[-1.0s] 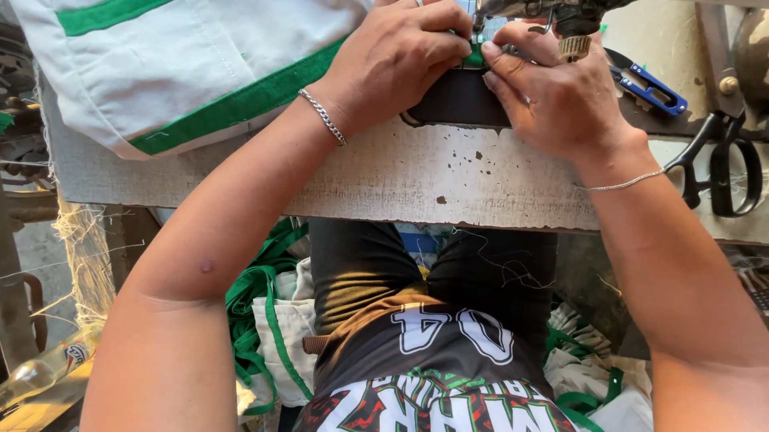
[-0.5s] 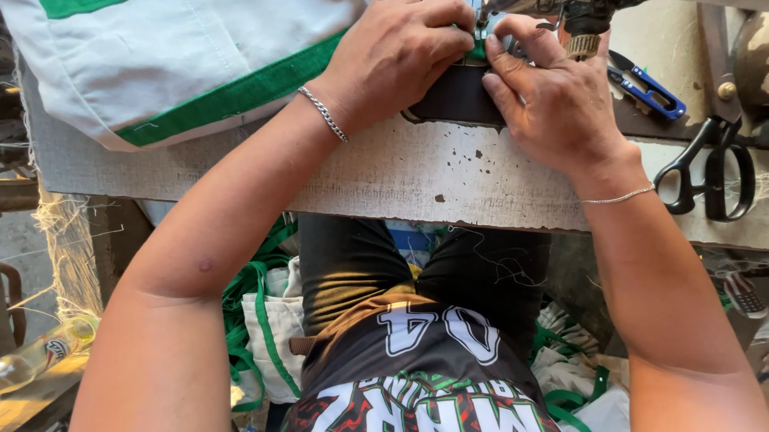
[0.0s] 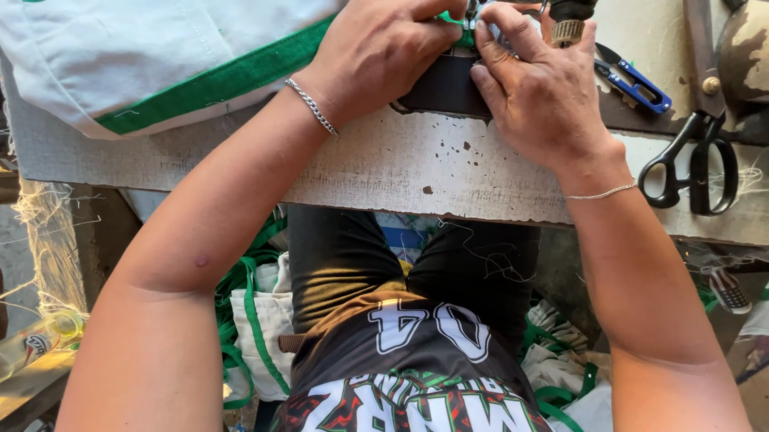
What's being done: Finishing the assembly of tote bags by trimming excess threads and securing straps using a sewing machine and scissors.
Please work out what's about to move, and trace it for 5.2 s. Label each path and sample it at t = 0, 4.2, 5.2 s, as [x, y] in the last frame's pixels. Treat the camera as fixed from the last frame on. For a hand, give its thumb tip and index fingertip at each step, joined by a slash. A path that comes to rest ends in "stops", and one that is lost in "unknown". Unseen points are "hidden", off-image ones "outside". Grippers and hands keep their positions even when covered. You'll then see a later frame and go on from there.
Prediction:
white tote bag with green straps: [180, 26] [196, 9] [465, 22]
left hand: [455, 34]/[443, 45] [462, 64]/[449, 81] [582, 148]/[573, 146]
right hand: [475, 63]/[476, 26] [729, 135]/[748, 115] unknown

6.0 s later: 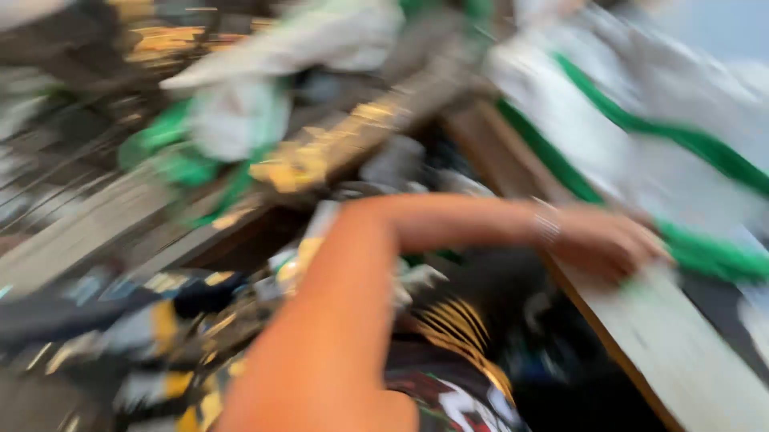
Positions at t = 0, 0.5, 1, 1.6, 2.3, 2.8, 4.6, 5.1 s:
white tote bag with green straps: [637, 138] [532, 96] [528, 93] [519, 94] [553, 104] [543, 100] hidden [725, 181]
blue thread snips: hidden [600, 267] [738, 305] outside stops
left hand: [603, 263]/[609, 266] [584, 241]/[579, 246] [578, 255]/[592, 230] [550, 252]/[553, 238] [596, 229]/[621, 213] [603, 235]/[608, 228] unknown

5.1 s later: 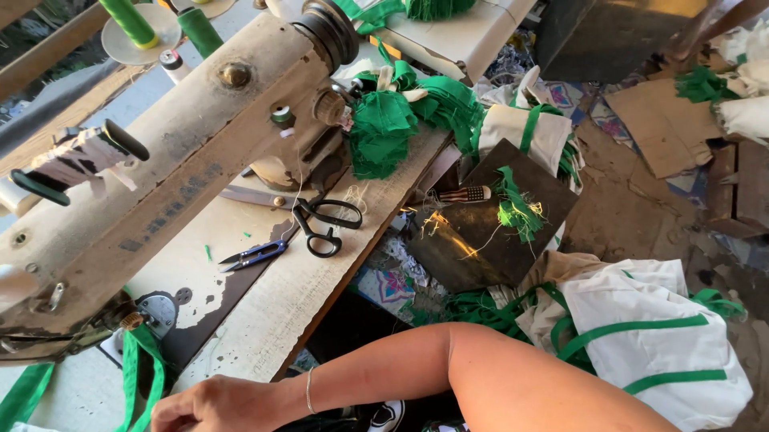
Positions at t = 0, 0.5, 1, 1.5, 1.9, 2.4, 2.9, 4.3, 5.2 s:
white tote bag with green straps: [24, 428] outside outside outside outside outside outside outside outside

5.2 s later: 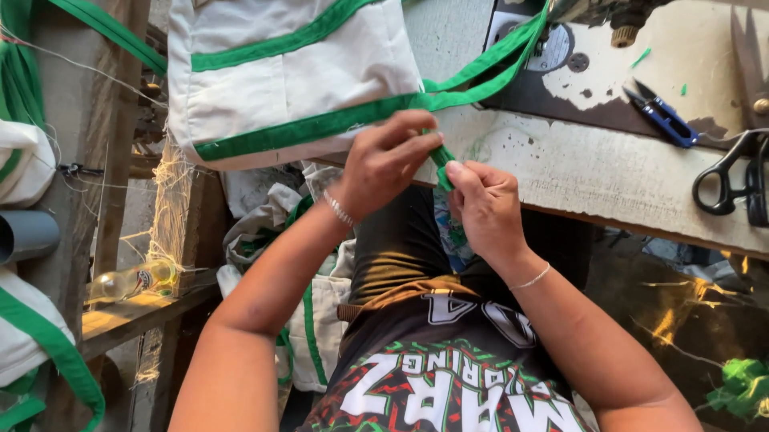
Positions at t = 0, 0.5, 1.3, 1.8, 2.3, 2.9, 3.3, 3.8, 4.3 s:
left hand: [432, 139]/[443, 139] [411, 186]/[409, 168] [410, 186]/[405, 177] [424, 184]/[420, 171] [428, 177]/[420, 169] [440, 180]/[439, 174] [437, 187]/[434, 167] [444, 173]/[452, 168] [436, 161]/[435, 147]
right hand: [452, 162]/[460, 206] [441, 167]/[417, 188] [429, 172]/[424, 182] [429, 182]/[429, 183] [447, 182]/[440, 164] [459, 194]/[467, 184] [453, 180]/[452, 164] [463, 182]/[454, 155] [459, 181]/[449, 165]

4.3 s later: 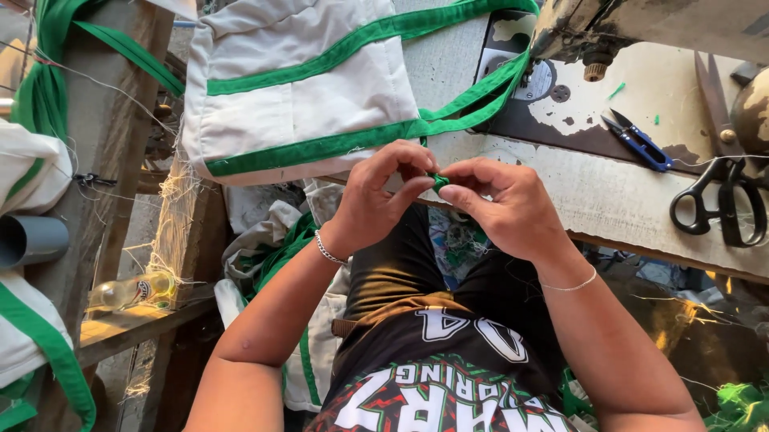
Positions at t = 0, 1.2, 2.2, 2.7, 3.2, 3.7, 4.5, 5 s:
left hand: [432, 176]/[431, 163] [431, 191]/[432, 174] [424, 179]/[428, 176] [440, 187]/[442, 185] [451, 172]/[462, 160] [442, 176]/[449, 175] [429, 174]/[435, 166] [437, 170]/[433, 169]
right hand: [453, 195]/[444, 181] [444, 190]/[443, 175] [438, 190]/[443, 172] [458, 177]/[448, 175] [468, 170]/[458, 167] [453, 187]/[451, 187] [451, 166]/[449, 181] [445, 170]/[444, 186]

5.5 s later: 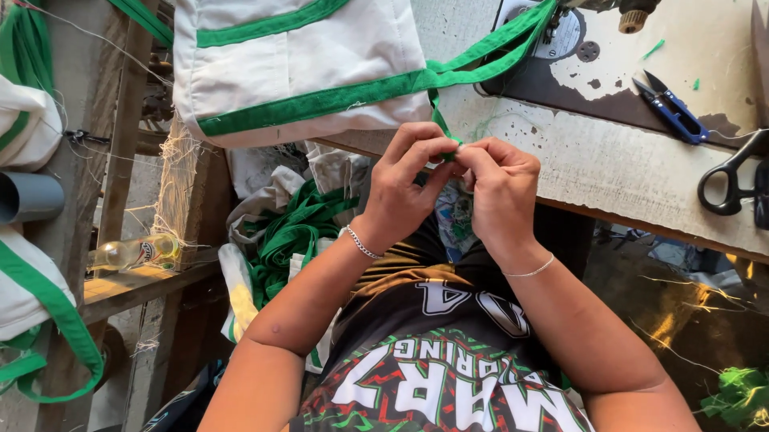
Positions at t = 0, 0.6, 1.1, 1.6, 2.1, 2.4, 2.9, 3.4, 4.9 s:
white tote bag with green straps: [298, 46] [300, 43] [301, 46] [294, 48] [295, 51] [298, 50] [297, 44] [283, 26] [283, 25]
left hand: [454, 157]/[455, 141] [435, 147]/[432, 136] [445, 161]/[447, 142] [445, 161]/[438, 146] [415, 154]/[414, 147] [419, 156]/[422, 152] [426, 158]/[444, 156] [423, 115]/[417, 117] [421, 117]/[429, 116]
right hand: [461, 151]/[459, 170] [447, 150]/[446, 142] [461, 140]/[459, 142] [463, 147]/[455, 153] [439, 148]/[435, 154] [436, 155]/[427, 154] [452, 150]/[444, 144] [434, 112]/[426, 106] [437, 109]/[434, 114]

